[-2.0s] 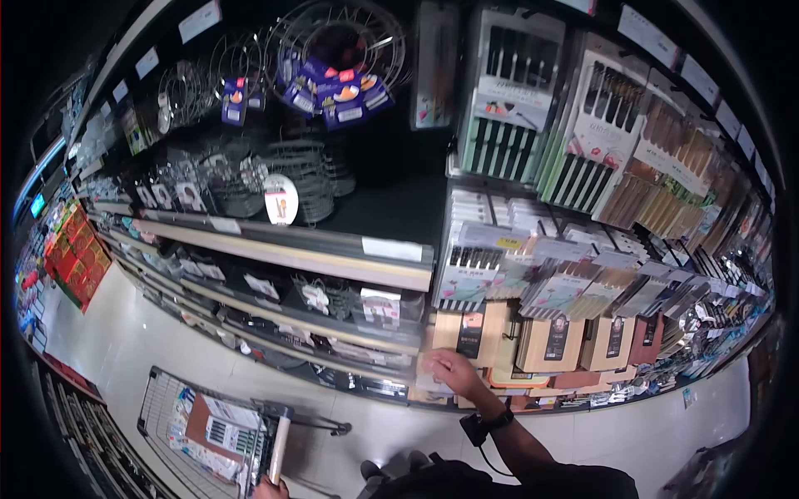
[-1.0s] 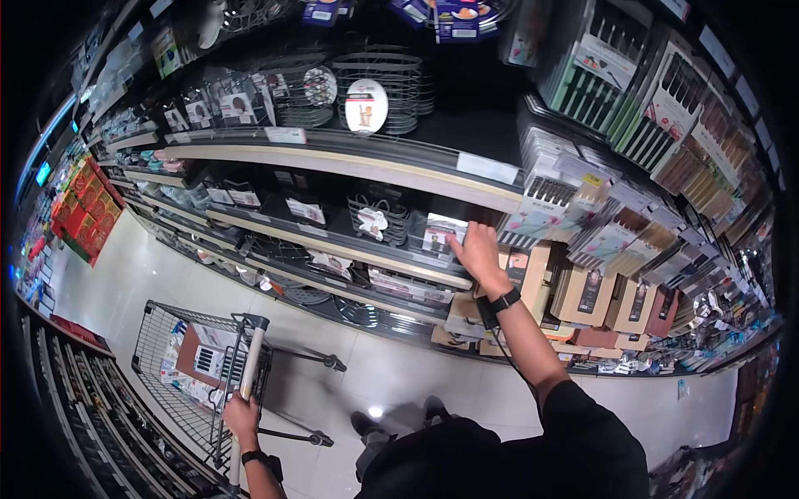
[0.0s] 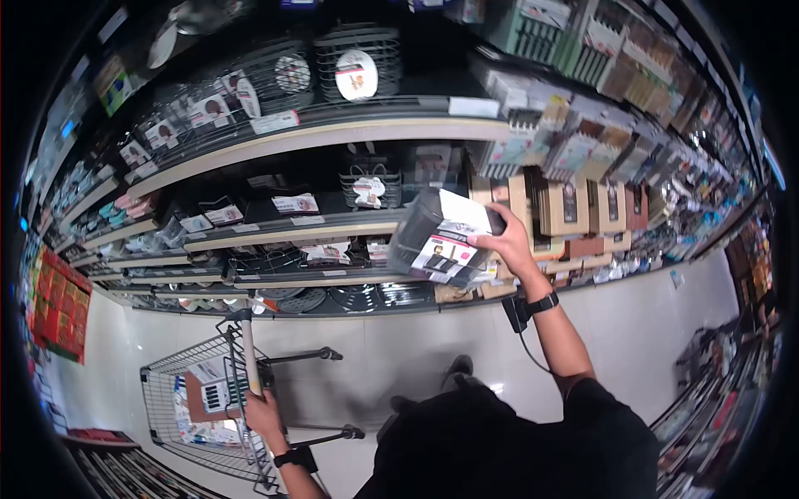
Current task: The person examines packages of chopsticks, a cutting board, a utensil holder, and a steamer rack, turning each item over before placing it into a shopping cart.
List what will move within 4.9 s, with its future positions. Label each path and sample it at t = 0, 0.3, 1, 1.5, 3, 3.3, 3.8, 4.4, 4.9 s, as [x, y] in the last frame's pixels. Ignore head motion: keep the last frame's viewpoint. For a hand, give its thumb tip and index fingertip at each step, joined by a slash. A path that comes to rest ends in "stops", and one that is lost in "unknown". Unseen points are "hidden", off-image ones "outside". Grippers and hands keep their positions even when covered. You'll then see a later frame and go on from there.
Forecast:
dark plastic chopstick holder with white label: [446, 237] [415, 298] [371, 320] [381, 287] [486, 226] [479, 233] [470, 255] [450, 254] [419, 247]
left hand: [266, 393]/[256, 397] [299, 385]/[271, 375] [357, 348]/[325, 322] [364, 311]/[335, 290] [453, 224]/[432, 219] [458, 227]/[436, 222] [409, 245]/[422, 270] [393, 254]/[401, 287] [403, 296]/[366, 269]
right hand: [473, 238]/[487, 210] [449, 266]/[445, 244] [471, 226]/[451, 234] [525, 292]/[519, 285] [539, 248]/[522, 235] [527, 254]/[514, 244] [499, 218]/[513, 252] [486, 225]/[490, 254] [478, 265]/[450, 229]

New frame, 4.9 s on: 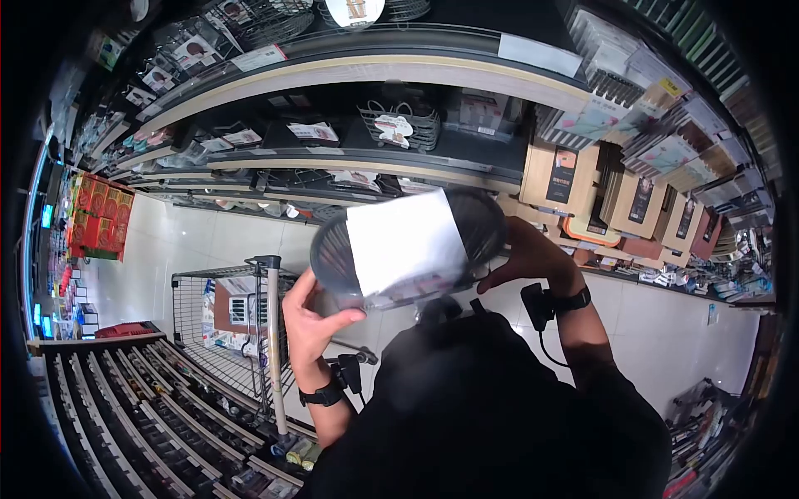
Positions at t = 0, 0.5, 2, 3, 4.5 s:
dark plastic chopstick holder with white label: [407, 249] [415, 268] [423, 235] [213, 336] [198, 299]
left hand: [365, 312]/[337, 262] [358, 317]/[327, 262] [397, 301]/[349, 241] [202, 339]/[207, 339] [201, 296]/[205, 284]
right hand: [481, 287]/[461, 227] [472, 265]/[460, 222] [479, 226]/[459, 222] [375, 295]/[375, 278] [421, 285]/[429, 283]

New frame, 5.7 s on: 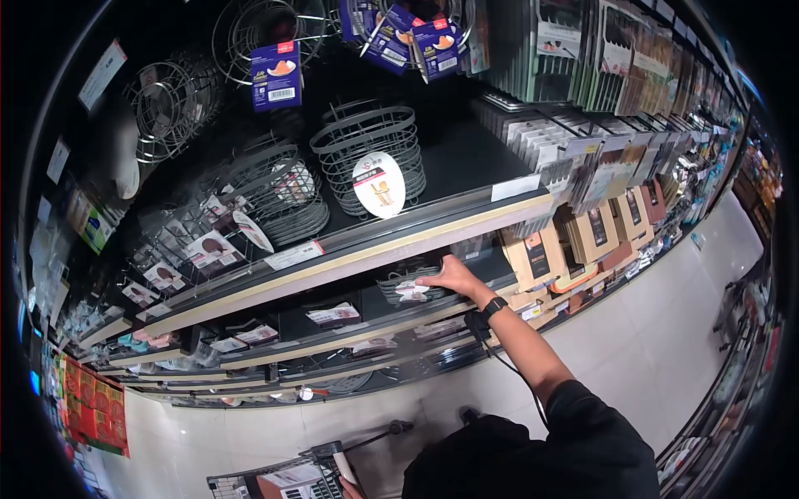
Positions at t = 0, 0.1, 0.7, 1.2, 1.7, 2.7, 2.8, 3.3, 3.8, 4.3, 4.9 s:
gray wire utensil basket with rabbit-shaped tag: [409, 287] [408, 287] [408, 308] [417, 333] [413, 389] [409, 382] [409, 382] [402, 379] [391, 383] [392, 385] [398, 379]
left hand: outside/[340, 480] [365, 498]/[337, 479] [359, 496]/[347, 484] [358, 483]/[339, 475] [400, 398]/[382, 374] [385, 392]/[371, 374] [380, 392]/[357, 372] [370, 390]/[340, 362] [362, 395]/[325, 367] [362, 399]/[325, 369] [370, 401]/[336, 366]
right hand: [422, 284]/[436, 271] [422, 286]/[432, 268] [433, 332]/[429, 289] [445, 346]/[440, 297] [427, 367]/[425, 346] [437, 358]/[430, 343] [438, 357]/[428, 347] [436, 369]/[432, 323] [426, 367]/[418, 320] [428, 369]/[420, 322] [435, 355]/[427, 317]

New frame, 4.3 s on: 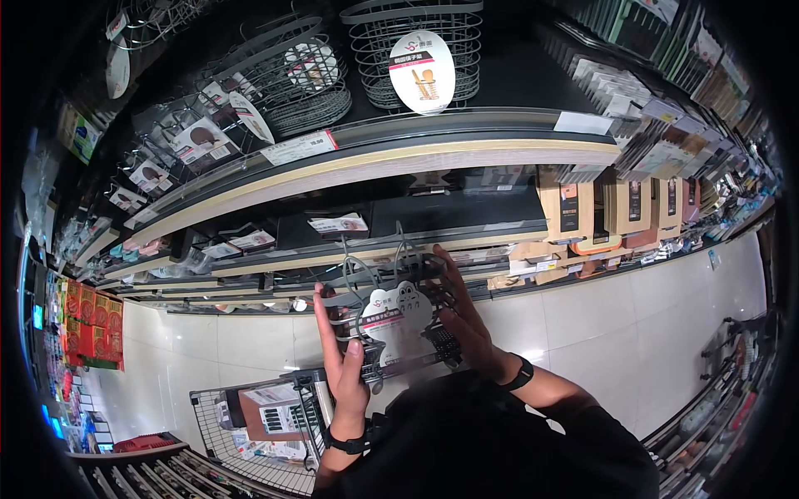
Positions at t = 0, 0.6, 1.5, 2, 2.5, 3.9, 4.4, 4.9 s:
gray wire utensil basket with rabbit-shaped tag: [395, 326] [403, 319] [411, 284] [439, 268] [450, 326] [430, 339] [463, 356] [451, 346]
left hand: [356, 342]/[317, 294] [365, 345]/[331, 291] [424, 339]/[380, 312] [471, 388]/[460, 371] [432, 386]/[367, 261] [413, 396]/[345, 328] [429, 443]/[364, 336] [443, 388]/[417, 378]
right hand: [444, 316]/[443, 253] [453, 297]/[452, 248] [413, 369]/[434, 279] [486, 310]/[487, 249] [511, 300]/[476, 264] [481, 339]/[456, 266] [515, 371]/[495, 294] [534, 329]/[520, 296]

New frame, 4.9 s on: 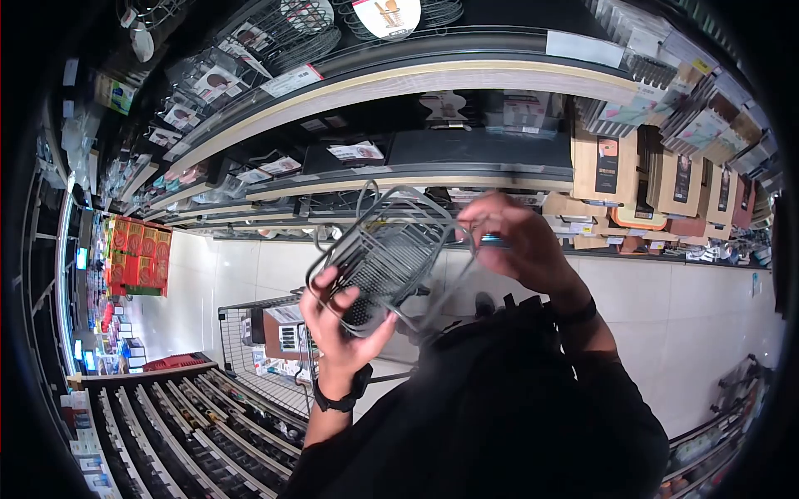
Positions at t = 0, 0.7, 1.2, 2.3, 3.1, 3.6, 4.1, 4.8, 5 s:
gray wire utensil basket with rabbit-shaped tag: [385, 262] [380, 264] [332, 294] [215, 356] [293, 371] [291, 374] [304, 372] [289, 370] [289, 370]
left hand: [390, 311]/[350, 289] [386, 307]/[369, 299] [350, 328]/[334, 320] [216, 364]/[224, 368] [295, 385]/[292, 389] [274, 378]/[279, 384] [309, 391]/[311, 391] [295, 363]/[298, 357] [336, 376]/[331, 381]
right hand: [476, 263]/[460, 220] [450, 270]/[440, 284] [386, 287]/[382, 295] [236, 372]/[239, 376] [375, 298]/[372, 294] [406, 302]/[404, 297] [436, 306]/[431, 301] [453, 297]/[451, 295] [468, 298]/[465, 300]

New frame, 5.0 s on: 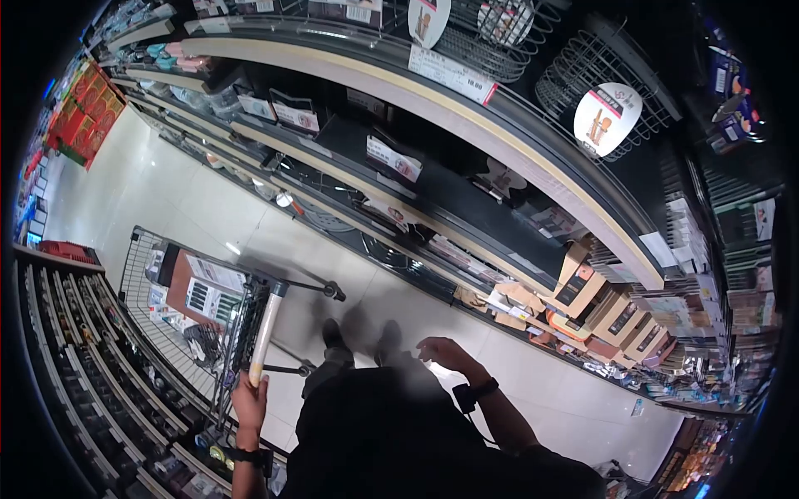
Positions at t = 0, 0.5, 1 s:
wire shopping cart: [197, 312] [196, 308] [180, 293]
left hand: [264, 380]/[255, 382] [255, 377]/[250, 382] [219, 363]/[214, 367]
right hand: [425, 350]/[419, 349] [466, 365]/[469, 366] [420, 340]/[423, 340]

